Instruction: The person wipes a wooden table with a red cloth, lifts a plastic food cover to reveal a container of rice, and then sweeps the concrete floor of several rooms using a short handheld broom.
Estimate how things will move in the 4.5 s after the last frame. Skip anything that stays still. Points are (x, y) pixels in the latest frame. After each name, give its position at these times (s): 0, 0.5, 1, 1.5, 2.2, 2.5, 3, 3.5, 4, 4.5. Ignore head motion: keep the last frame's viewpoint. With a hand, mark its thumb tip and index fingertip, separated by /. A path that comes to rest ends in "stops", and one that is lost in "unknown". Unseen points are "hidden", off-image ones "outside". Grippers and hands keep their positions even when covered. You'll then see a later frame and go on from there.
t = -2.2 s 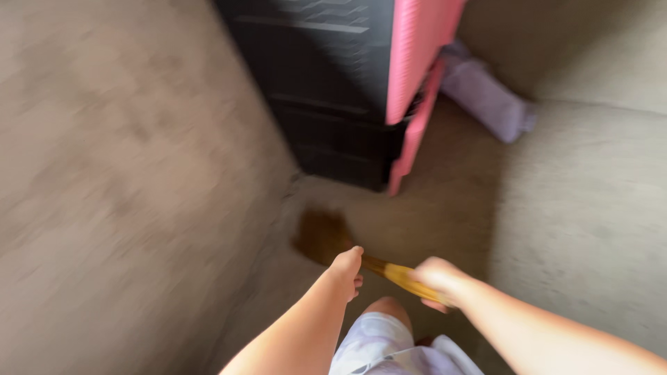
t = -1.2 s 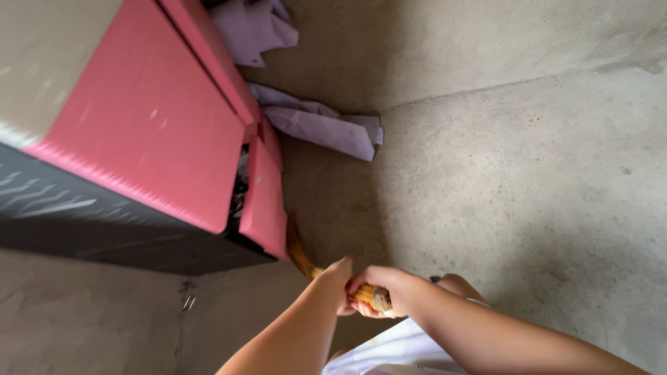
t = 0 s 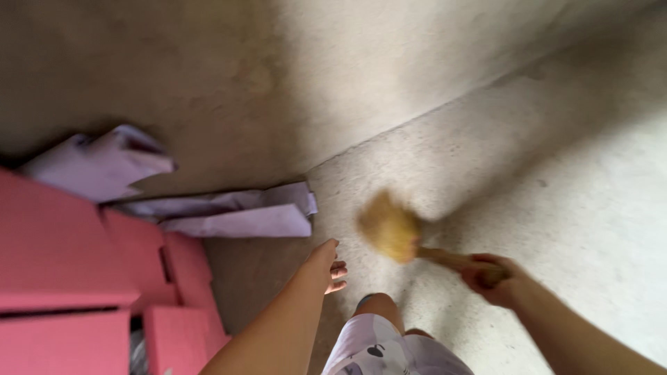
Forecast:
short handheld straw broom: (420, 251) (381, 196) (533, 183) (466, 118) (596, 39) (575, 56) outside (626, 21) outside outside
left hand: (342, 243)/(342, 255) (401, 216)/(397, 236) (442, 167)/(427, 180) (501, 130)/(481, 150) (547, 69)/(534, 92) (571, 33)/(555, 55) (605, 29)/(588, 51) (585, 44)/(565, 61) (583, 46)/(566, 68) (577, 43)/(555, 60)
right hand: (471, 263)/(465, 272) (429, 229)/(428, 238) (567, 195)/(557, 202) (511, 134)/(505, 145) (620, 59)/(604, 71) (632, 75)/(606, 89) outside (647, 36)/(632, 46) (626, 23)/(615, 31) (610, 20)/(600, 32)

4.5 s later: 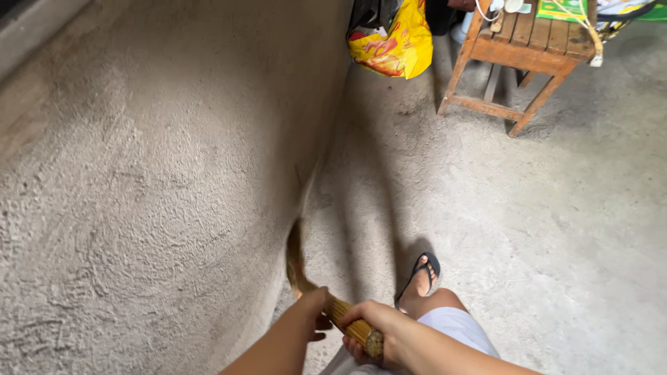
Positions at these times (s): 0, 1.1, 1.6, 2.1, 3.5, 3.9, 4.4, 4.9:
short handheld straw broom: (304, 286) (486, 251) (403, 182) (547, 165) (410, 51) (392, 76) (442, 93) (551, 117)
left hand: (331, 289)/(327, 302) (396, 243)/(384, 257) (425, 197)/(422, 222) (425, 159)/(422, 180) (400, 80)/(396, 101) (370, 81)/(365, 104) (401, 85)/(395, 105) (466, 92)/(456, 114)
right hand: (343, 319)/(345, 329) (507, 261)/(500, 273) (449, 209)/(451, 219) (538, 178)/(540, 186) (432, 65)/(423, 79) (404, 77)/(405, 84) (462, 98)/(451, 104) (538, 130)/(532, 140)

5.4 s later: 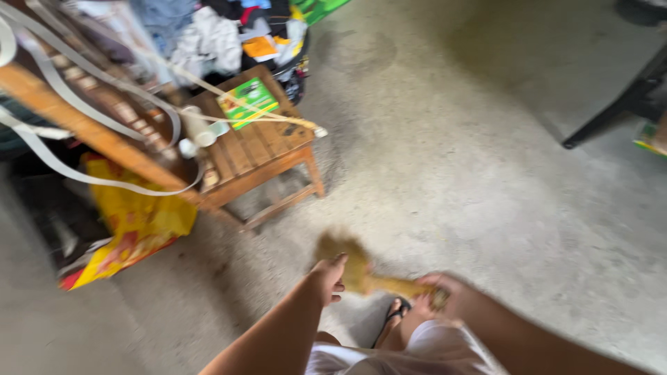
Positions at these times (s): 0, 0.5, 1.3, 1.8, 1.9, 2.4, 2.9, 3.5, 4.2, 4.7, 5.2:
short handheld straw broom: (371, 281) (463, 229) outside (463, 311) (482, 323) outside (546, 364) outside outside outside outside
left hand: (347, 256)/(344, 271) (426, 262)/(415, 277) outside (450, 350)/(429, 355) outside outside outside outside outside outside outside
right hand: (417, 282)/(415, 296) (486, 293)/(481, 299) outside outside outside outside outside outside outside outside outside

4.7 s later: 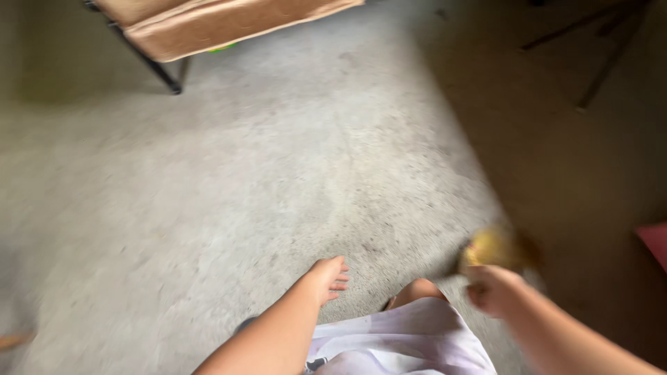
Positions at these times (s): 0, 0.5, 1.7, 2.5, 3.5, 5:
short handheld straw broom: (479, 258) (349, 194) (381, 122) (341, 121) (401, 45) (256, 43)
left hand: (343, 260)/(349, 270) (388, 216)/(393, 231) (404, 137)/(412, 154) (371, 129)/(379, 146) (421, 57)/(428, 85) (288, 27)/(307, 46)
right hand: (473, 270)/(474, 278) (414, 231)/(415, 237) (448, 145)/(448, 154) (387, 124)/(403, 139) (434, 44)/(442, 52) (291, 31)/(298, 34)

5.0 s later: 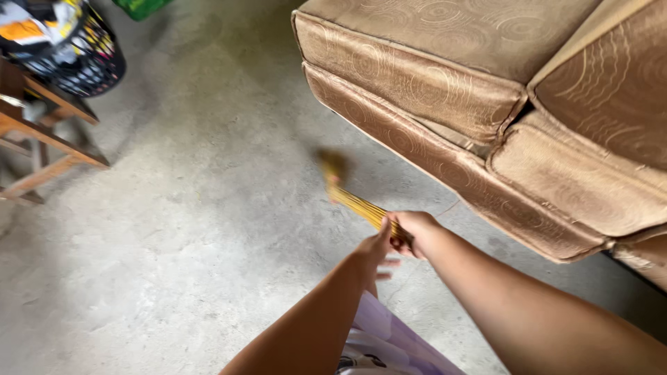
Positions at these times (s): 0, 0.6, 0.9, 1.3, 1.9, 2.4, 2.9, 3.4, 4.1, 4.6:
short handheld straw broom: (342, 196) (400, 237) (295, 146) (303, 182) (308, 137) (317, 254) (263, 142) (195, 303) (168, 166) (142, 292)
left hand: (386, 219)/(395, 245) (336, 216)/(346, 236) (298, 218)/(313, 233) (314, 200)/(347, 209) (314, 200)/(326, 221) (308, 214)/(330, 228) (286, 242)/(314, 243) (206, 266)/(238, 256) (184, 282)/(207, 290) (170, 280)/(191, 288)
right hand: (392, 220)/(391, 233) (398, 219)/(400, 231) (321, 141)/(321, 156) (337, 174)/(353, 186) (309, 120)/(317, 126) (342, 192)/(351, 194) (272, 137)/(279, 138) (225, 249)/(233, 247) (189, 169)/(199, 168) (170, 247)/(179, 244)

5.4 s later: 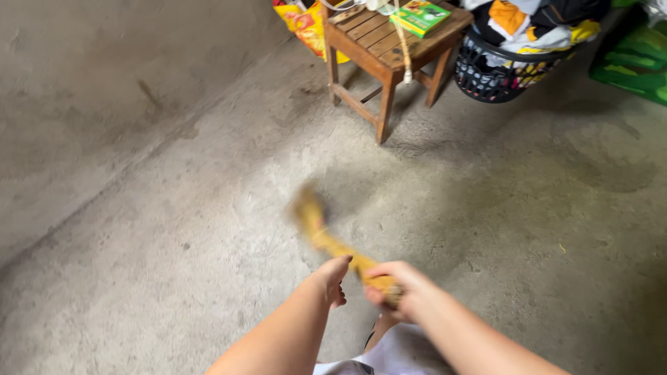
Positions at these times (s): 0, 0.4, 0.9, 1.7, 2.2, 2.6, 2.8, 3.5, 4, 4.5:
short handheld straw broom: (325, 241) (448, 249) (517, 164) (560, 164) (436, 108) (543, 141) (601, 109) (604, 116) (659, 33) outside
left hand: (349, 255)/(337, 271) (374, 220)/(361, 232) (423, 186)/(416, 206) (443, 143)/(428, 161) (451, 127)/(441, 150) (462, 113)/(448, 131) (485, 105)/(470, 126) (546, 85)/(536, 101) (630, 70)/(620, 87) (648, 56)/(639, 73)
right hand: (373, 272)/(372, 282) (493, 264)/(482, 274) (507, 194)/(508, 201) (554, 171)/(549, 179) (461, 128)/(461, 134) (573, 150)/(562, 158) (591, 125)/(586, 133) (643, 130)/(632, 136) outside/(666, 65) outside

